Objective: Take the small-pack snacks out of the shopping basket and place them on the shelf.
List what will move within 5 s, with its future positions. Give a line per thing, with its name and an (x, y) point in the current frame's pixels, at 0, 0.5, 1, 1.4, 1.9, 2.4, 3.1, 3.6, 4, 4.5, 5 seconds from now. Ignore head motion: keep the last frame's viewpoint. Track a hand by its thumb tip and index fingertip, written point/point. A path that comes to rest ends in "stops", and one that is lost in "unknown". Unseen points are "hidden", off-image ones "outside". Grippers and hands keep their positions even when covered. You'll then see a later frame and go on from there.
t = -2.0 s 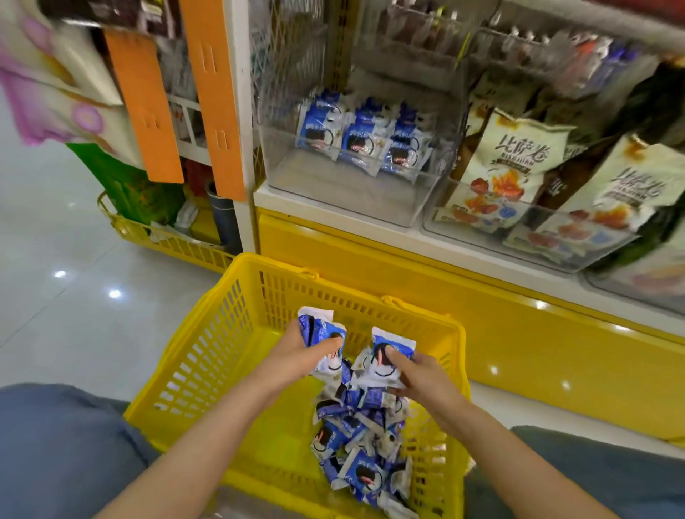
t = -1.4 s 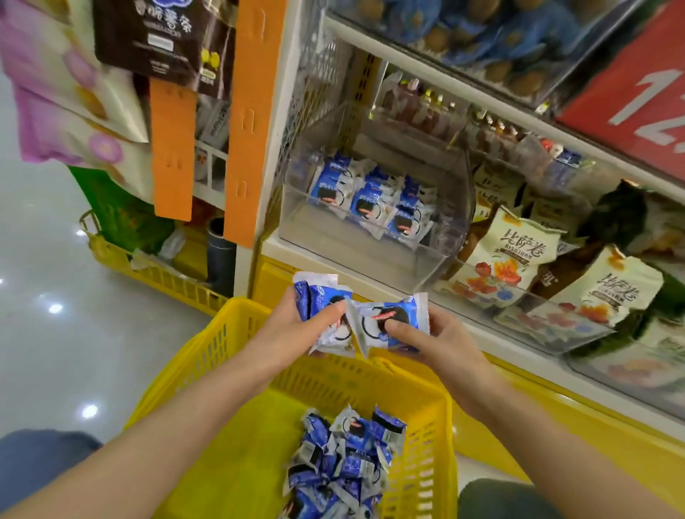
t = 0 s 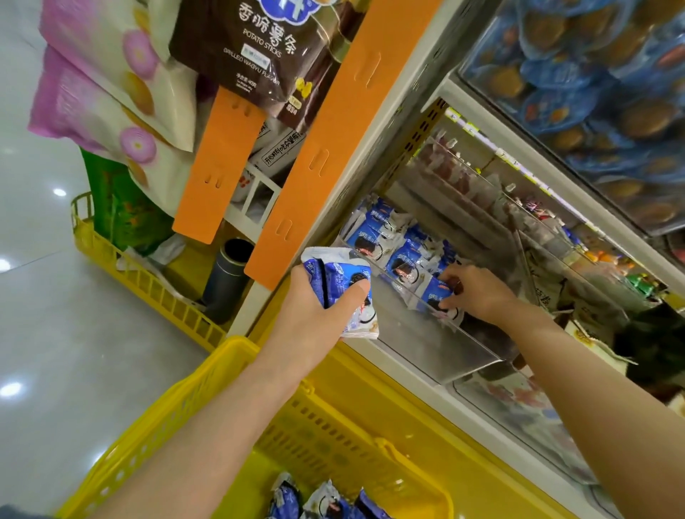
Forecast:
blue and white cookie packet: (351, 296) (356, 294) (366, 304) (423, 227) (371, 237) (366, 248) stops
blue and white cookie packet: (323, 275) (325, 272) (333, 281) (312, 272) (322, 270) (342, 292) (382, 349) (434, 346) (479, 250) (406, 280) (403, 287)
left hand: (363, 279)/(334, 261) (367, 275)/(340, 253) (374, 300)/(348, 257) (323, 263)/(312, 244) (333, 266)/(327, 247) (344, 287)/(341, 262) (370, 304)/(371, 306) (433, 305)/(432, 281) (408, 275)/(400, 269) (404, 274)/(391, 278) (401, 275)/(392, 272)
right hand: (438, 301)/(438, 276) (432, 285)/(440, 259) (362, 324)/(362, 308) (425, 231)/(429, 224) (368, 252)/(373, 235) (391, 211)/(384, 217) (403, 406)/(391, 389) (432, 351)/(430, 333) (481, 248)/(489, 240) (402, 281)/(413, 270) (442, 265)/(435, 251)

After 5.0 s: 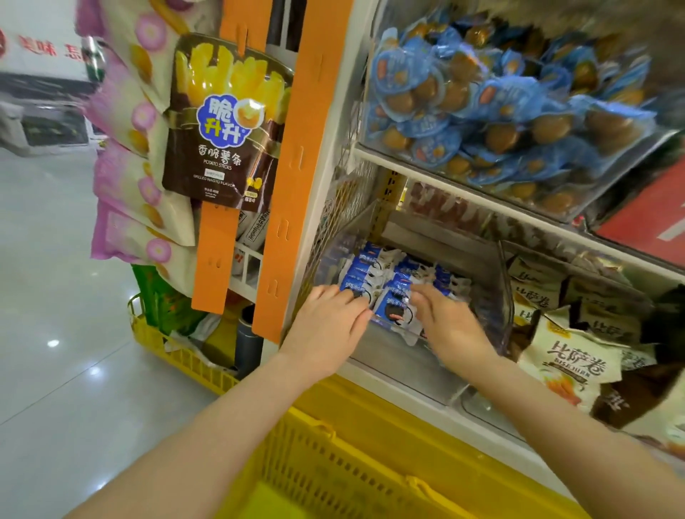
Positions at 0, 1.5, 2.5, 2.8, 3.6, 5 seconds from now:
blue and white cookie packet: hidden outside outside outside (395, 265) (353, 292)
blue and white cookie packet: hidden outside outside outside (312, 337) (385, 317)
left hand: (370, 306)/(370, 305) outside outside outside (316, 331)/(316, 329) (367, 318)/(361, 301)
right hand: (413, 289)/(410, 278) outside outside outside (395, 261)/(408, 251) (388, 326)/(387, 306)

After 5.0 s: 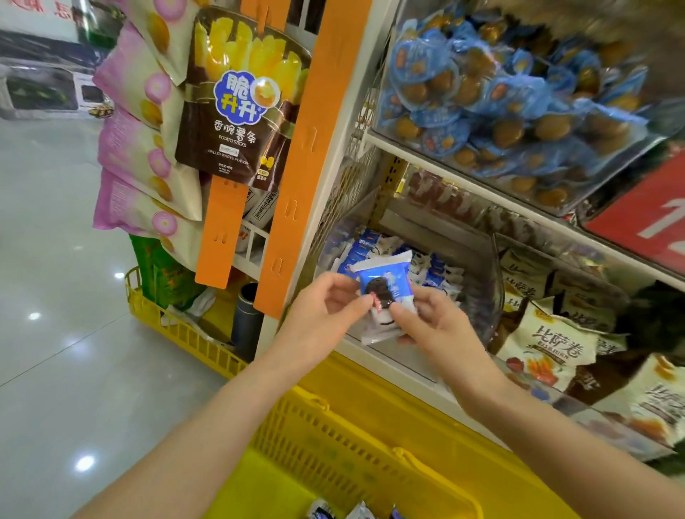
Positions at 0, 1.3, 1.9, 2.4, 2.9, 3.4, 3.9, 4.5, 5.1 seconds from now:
blue and white cookie packet: (384, 296) (335, 297) stops
blue and white cookie packet: hidden hidden hidden outside outside outside (383, 464) (393, 256) (359, 282)
blue and white cookie packet: hidden hidden hidden outside outside outside (348, 454) (323, 338) (315, 318)
left hand: (370, 294)/(365, 279) (346, 311)/(362, 278) outside/(322, 512) outside outside (369, 503)/(369, 503) (371, 432)/(373, 429) (324, 319)/(324, 318) (318, 305)/(316, 300)
right hand: (389, 302)/(389, 285) (395, 354)/(388, 325) outside outside outside (375, 512)/(368, 489) (386, 474)/(392, 463) (397, 259)/(407, 245) (353, 274)/(357, 291)

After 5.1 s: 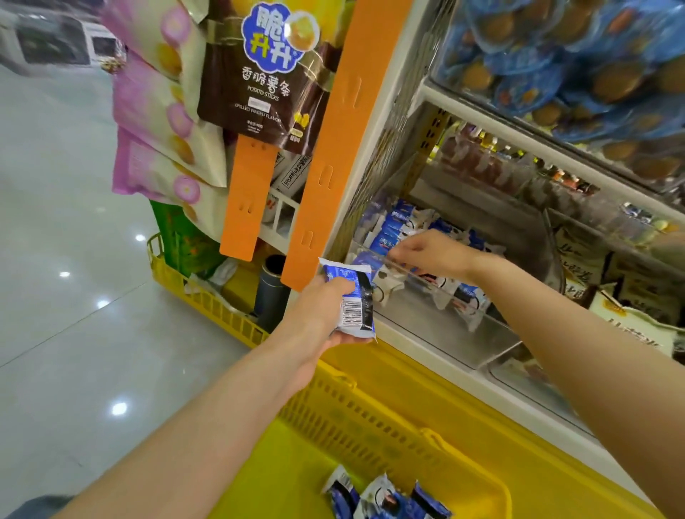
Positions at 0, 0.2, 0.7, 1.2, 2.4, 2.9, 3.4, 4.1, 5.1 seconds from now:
blue and white cookie packet: (350, 299) (364, 296) (413, 292) (438, 309) (424, 284) stops
blue and white cookie packet: hidden hidden hidden hidden hidden hidden (391, 495) (370, 512) (437, 454)
blue and white cookie packet: hidden hidden hidden hidden hidden hidden (355, 490) (346, 489) (395, 488)
left hand: (354, 285)/(353, 280) (370, 292)/(366, 280) (404, 289)/(418, 287) (441, 299)/(447, 283) (408, 264)/(410, 267) (426, 299)/(435, 270) (348, 468)/(348, 455) (348, 496)/(340, 488) (393, 445)/(398, 450)
right hand: (390, 251)/(393, 270) (425, 214)/(413, 215) (418, 312)/(425, 282) (469, 307)/(465, 268) (427, 284)/(427, 265) (454, 346)/(454, 305) (404, 490)/(405, 464) (367, 517)/(379, 493) (434, 441)/(448, 446)

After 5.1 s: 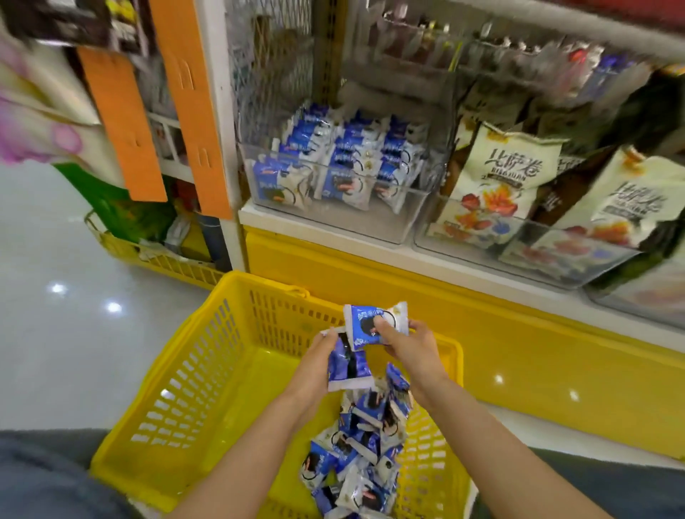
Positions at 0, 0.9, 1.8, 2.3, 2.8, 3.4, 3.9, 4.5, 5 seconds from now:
blue and white cookie packet: (376, 324) (363, 155) (334, 182) hidden hidden (316, 157) stops
blue and white cookie packet: (348, 362) (298, 208) (269, 185) (303, 155) (301, 179) (342, 205) (356, 127) (341, 188) (338, 192)
left hand: (340, 328)/(350, 333) (303, 192)/(306, 180) (263, 162)/(266, 150) (269, 138)/(306, 143) (296, 144)/(303, 132) (339, 213)/(345, 166) (307, 144)/(313, 147) (304, 148)/(311, 152) (334, 238)/(341, 225)
right hand: (374, 315)/(393, 318) (367, 163)/(378, 151) (322, 143)/(331, 157) (302, 176)/(302, 131) (305, 173)/(315, 120) (330, 206)/(318, 171) (364, 116)/(375, 108) (338, 143)/(348, 163) (382, 273)/(380, 261)

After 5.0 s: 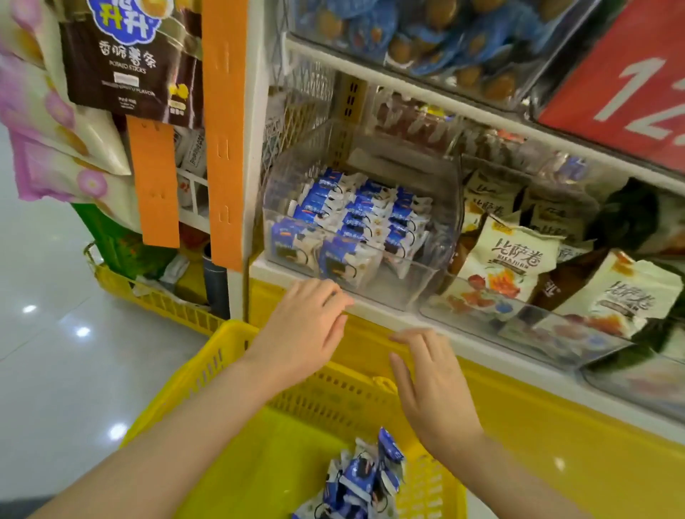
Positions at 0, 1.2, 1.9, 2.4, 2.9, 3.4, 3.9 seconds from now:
blue and white cookie packet: hidden (342, 515) (338, 458) (367, 398) (398, 219) (394, 244) (397, 248)
blue and white cookie packet: hidden outside (306, 460) (319, 405) (324, 292) (313, 237) (302, 238)
left hand: (345, 313)/(352, 301) outside (322, 430)/(321, 436) (339, 399)/(330, 382) (332, 294)/(321, 273) (322, 236)/(306, 221) (309, 237)/(290, 221)
right hand: (389, 353)/(387, 339) outside/(341, 494) (353, 440)/(339, 451) (365, 406)/(363, 396) (399, 210)/(406, 198) (389, 248)/(402, 234) (397, 252)/(397, 237)

